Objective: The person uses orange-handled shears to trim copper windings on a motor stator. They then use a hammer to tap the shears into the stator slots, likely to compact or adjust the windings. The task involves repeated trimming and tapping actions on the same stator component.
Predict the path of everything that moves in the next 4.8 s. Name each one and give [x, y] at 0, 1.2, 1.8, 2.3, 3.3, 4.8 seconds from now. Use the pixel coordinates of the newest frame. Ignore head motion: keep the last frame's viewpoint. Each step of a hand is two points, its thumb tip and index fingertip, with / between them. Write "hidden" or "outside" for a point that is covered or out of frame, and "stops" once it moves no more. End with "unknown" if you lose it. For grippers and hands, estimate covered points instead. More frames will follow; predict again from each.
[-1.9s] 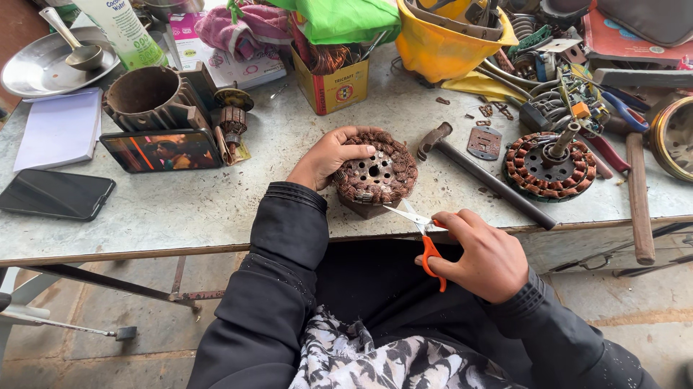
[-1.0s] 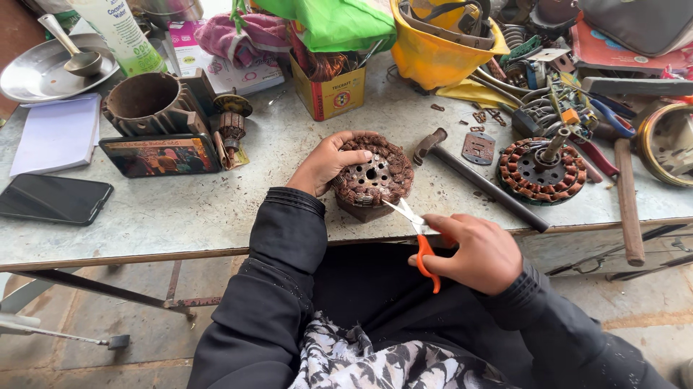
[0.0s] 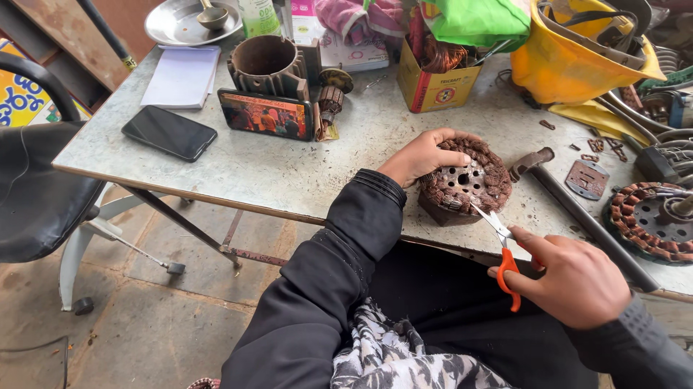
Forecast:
orange-handled scissors: [506, 243] [488, 254] [512, 273] [509, 255] [508, 283] [553, 331]
left hand: [467, 162]/[481, 143] [468, 135]/[467, 124] [472, 186]/[486, 152] [475, 175]/[489, 146] [469, 149]/[462, 116] outside/[584, 358]
right hand: [498, 274]/[513, 227] [496, 263]/[467, 260] [539, 272]/[493, 290] [543, 250]/[484, 265] [537, 287]/[486, 291] [584, 328]/[584, 301]

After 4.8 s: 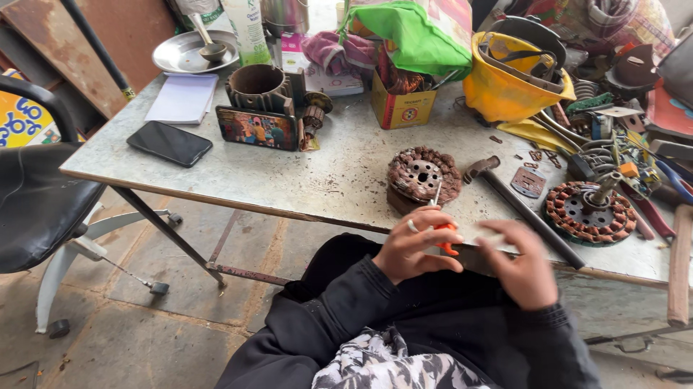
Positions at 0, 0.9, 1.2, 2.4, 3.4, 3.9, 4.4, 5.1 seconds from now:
orange-handled scissors: [440, 221] [417, 219] [400, 206] [375, 205] [371, 203] [374, 205] [388, 199] [389, 196]
claw hammer with dark handle: [516, 205] [505, 201] [502, 205] [475, 226] [472, 230] [472, 233] [504, 220] [457, 210]
left hand: [461, 271]/[458, 236] [424, 250]/[423, 234] [404, 226]/[410, 218] [387, 227]/[389, 218] [383, 221]/[383, 216] [385, 219]/[386, 216] [400, 215]/[400, 210] [397, 203]/[398, 202]
right hand: [481, 247]/[483, 230] [514, 218]/[525, 211] [496, 236]/[500, 218] [449, 251]/[463, 221] [445, 254]/[458, 224] [449, 258]/[462, 228] [478, 237]/[497, 204] [458, 232]/[458, 197]

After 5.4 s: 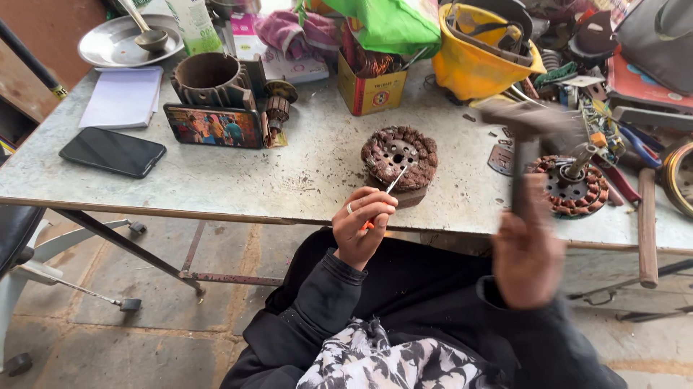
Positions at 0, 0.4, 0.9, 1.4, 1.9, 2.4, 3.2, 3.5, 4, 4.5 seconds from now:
orange-handled scissors: [380, 203] [377, 202] [377, 202] [376, 205] [351, 211] [338, 209] [346, 206] [354, 207] stops
claw hammer with dark handle: [523, 178] [512, 174] [483, 181] [445, 195] [423, 205] [486, 215] [476, 222] [482, 225] [483, 225] [426, 261]
left hand: [388, 210]/[389, 208] [383, 205]/[388, 201] [383, 204]/[388, 198] [382, 206]/[388, 201] [361, 211]/[366, 204] [344, 209]/[352, 201] [346, 206]/[354, 200] [345, 207]/[354, 201] [344, 205]/[351, 199] [359, 215]/[360, 209]
right hand: [497, 221]/[502, 196] [502, 217]/[526, 177] [481, 221]/[474, 205] [458, 229]/[449, 210] [442, 234]/[442, 205] [486, 244]/[495, 211] [481, 248]/[491, 219] [485, 252]/[495, 223] [485, 252]/[495, 223] [439, 292]/[433, 253]

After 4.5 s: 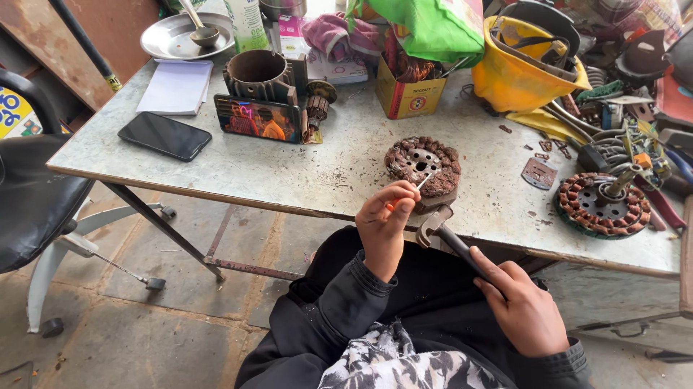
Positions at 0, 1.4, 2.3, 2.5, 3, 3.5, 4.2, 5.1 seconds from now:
orange-handled scissors: [405, 197] [405, 184] [426, 186] [424, 187] [421, 188] [407, 186] [393, 194] [399, 200]
claw hammer with dark handle: [467, 254] [544, 173] [555, 157] [501, 185] [480, 192] [542, 197] [511, 202] [515, 211]
left hand: [411, 201]/[411, 196] [391, 173]/[399, 175] [418, 176]/[424, 180] [414, 180]/[422, 183] [416, 180]/[422, 185] [373, 169]/[388, 183] [365, 177]/[377, 190] [384, 185]/[395, 192]
right hand: [478, 285]/[475, 247] [549, 222]/[560, 175] [565, 214]/[558, 186] [510, 229]/[504, 211] [489, 228]/[487, 201] [545, 223]/[555, 194] [518, 229]/[524, 204] [522, 237]/[529, 211]

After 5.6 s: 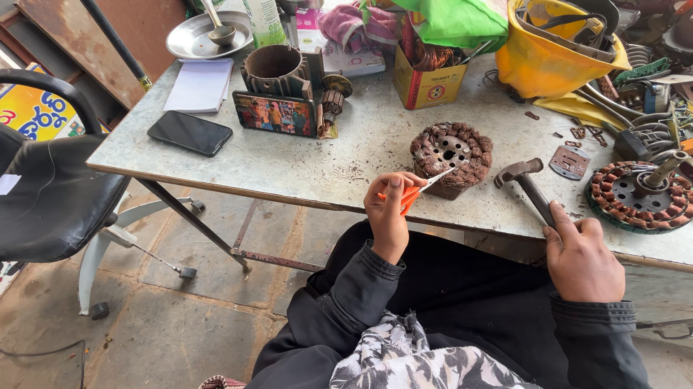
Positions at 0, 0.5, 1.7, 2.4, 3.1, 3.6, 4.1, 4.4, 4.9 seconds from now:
orange-handled scissors: [414, 192] [416, 192] [404, 188] [402, 192] [384, 196] [380, 195] [439, 210] [469, 218] [478, 214]
claw hammer with dark handle: [538, 201] [539, 202] [542, 202] [620, 173] [496, 190] [540, 194] [561, 207] stops
left hand: [396, 178]/[408, 186] [397, 178]/[409, 186] [383, 190]/[404, 193] [376, 188]/[399, 196] [370, 186]/[384, 200] [341, 173]/[360, 190] [436, 230]/[464, 191] [470, 223]/[494, 186] [484, 114]/[469, 96]
right hand: [547, 229]/[555, 204] [548, 230]/[557, 204] [535, 226]/[546, 200] [564, 223]/[587, 186] [478, 237]/[476, 200] [525, 226]/[527, 202] [477, 233]/[470, 220] [483, 227]/[479, 211] [487, 227]/[483, 202]

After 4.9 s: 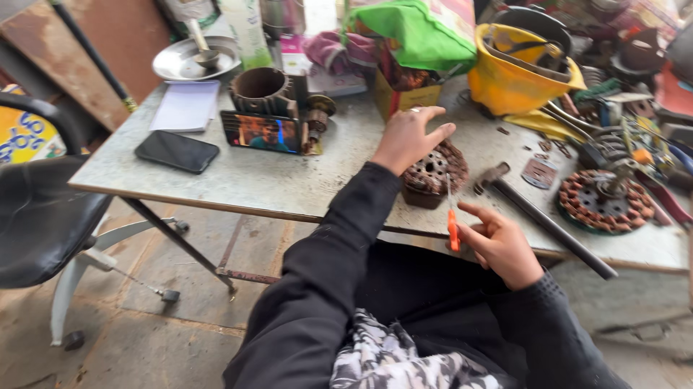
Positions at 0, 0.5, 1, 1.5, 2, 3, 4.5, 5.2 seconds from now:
orange-handled scissors: [452, 216] [451, 216] [470, 207] [466, 193] [453, 184] [442, 184] [440, 191] [462, 178]
left hand: [452, 126]/[440, 111] [447, 125]/[437, 132] [462, 123]/[447, 133] [456, 117]/[442, 125] [443, 115]/[433, 124] [433, 116]/[426, 122] [429, 118]/[421, 123] [452, 113]/[440, 124]
right hand: [460, 227]/[456, 205] [441, 226]/[443, 228] [470, 211]/[464, 219] [461, 202]/[461, 210] [453, 183]/[449, 202] [434, 190]/[435, 206] [447, 186]/[431, 210] [475, 175]/[450, 200]

